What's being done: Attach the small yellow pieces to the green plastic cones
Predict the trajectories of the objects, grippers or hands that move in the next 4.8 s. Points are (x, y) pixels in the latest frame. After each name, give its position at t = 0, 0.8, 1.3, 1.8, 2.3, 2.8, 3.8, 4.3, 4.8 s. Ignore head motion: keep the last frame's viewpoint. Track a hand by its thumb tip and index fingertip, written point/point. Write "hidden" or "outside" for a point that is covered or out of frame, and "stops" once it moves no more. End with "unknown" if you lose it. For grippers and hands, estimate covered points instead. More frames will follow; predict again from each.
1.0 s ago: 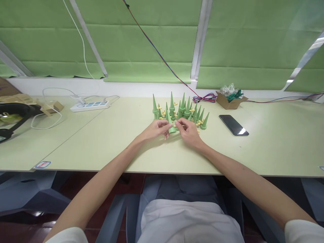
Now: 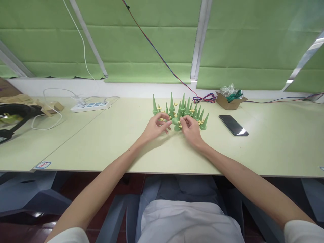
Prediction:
left hand: (174, 123)/(170, 121) (175, 129)/(169, 130) (174, 128)/(173, 126) (172, 120)/(170, 127) (174, 125)/(170, 129) (175, 128)/(168, 130) (174, 123)/(170, 132) (176, 128)/(168, 129) (174, 128)/(175, 125)

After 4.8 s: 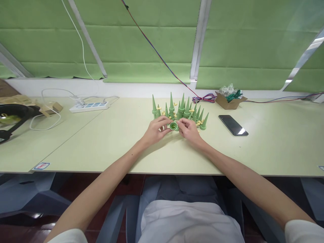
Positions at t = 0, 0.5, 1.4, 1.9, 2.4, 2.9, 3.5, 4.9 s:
left hand: (174, 129)/(175, 125) (173, 121)/(171, 128) (174, 128)/(169, 131) (173, 128)/(175, 125) (172, 120)/(169, 131) (175, 126)/(167, 132) (174, 130)/(173, 126) (174, 126)/(171, 130)

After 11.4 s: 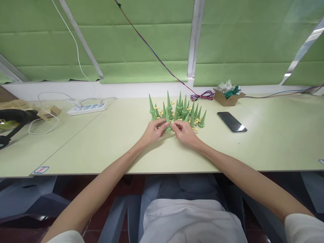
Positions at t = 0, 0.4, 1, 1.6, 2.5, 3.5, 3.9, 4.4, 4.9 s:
green plastic cone with yellow fitting: (168, 125) (168, 126) (168, 126) (169, 126) (167, 130) (167, 133) (167, 135) stops
left hand: (171, 124)/(163, 130) (171, 124)/(163, 131) (171, 125)/(164, 132) (171, 124)/(167, 131) (172, 124)/(171, 132) (173, 129)/(167, 132) (171, 130)/(167, 131) (167, 126)/(166, 128) (166, 124)/(168, 125)
right hand: (171, 124)/(177, 132) (171, 126)/(179, 132) (171, 128)/(178, 133) (170, 127)/(177, 132) (168, 131)/(171, 136) (171, 123)/(180, 132) (171, 122)/(179, 132) (172, 121)/(181, 131) (175, 125)/(174, 128)

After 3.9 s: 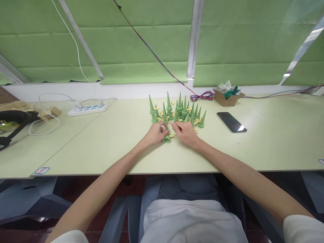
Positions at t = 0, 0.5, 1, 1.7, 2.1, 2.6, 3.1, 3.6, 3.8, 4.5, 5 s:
left hand: (171, 131)/(168, 131) (168, 126)/(166, 128) (166, 125)/(168, 126) (169, 124)/(170, 125) (169, 124)/(169, 125) (171, 122)/(171, 120) (171, 125)/(173, 122) (171, 124)/(172, 124) (170, 123)/(172, 124) (174, 130)/(166, 135) (171, 133)/(167, 138)
right hand: (171, 122)/(179, 132) (172, 121)/(181, 131) (175, 125)/(174, 128) (175, 126)/(175, 130) (174, 125)/(174, 130) (175, 119)/(174, 122) (172, 121)/(173, 127) (173, 119)/(175, 125) (172, 120)/(173, 125) (175, 120)/(176, 123) (176, 120)/(176, 121)

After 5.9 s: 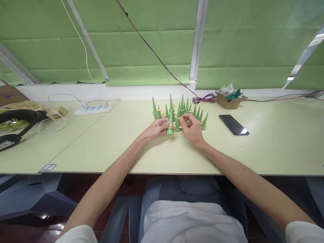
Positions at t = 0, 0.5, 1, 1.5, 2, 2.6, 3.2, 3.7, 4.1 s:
left hand: (174, 122)/(171, 126) (172, 119)/(168, 124) (171, 116)/(167, 120) (173, 119)/(172, 124) (173, 119)/(170, 124) (173, 120)/(171, 122) (174, 120)/(172, 123) stops
right hand: (180, 119)/(181, 120) (180, 120)/(180, 121) (178, 121)/(179, 123) (178, 121)/(179, 123) (177, 121)/(179, 123) (177, 122)/(178, 125) (175, 123)/(175, 125) stops

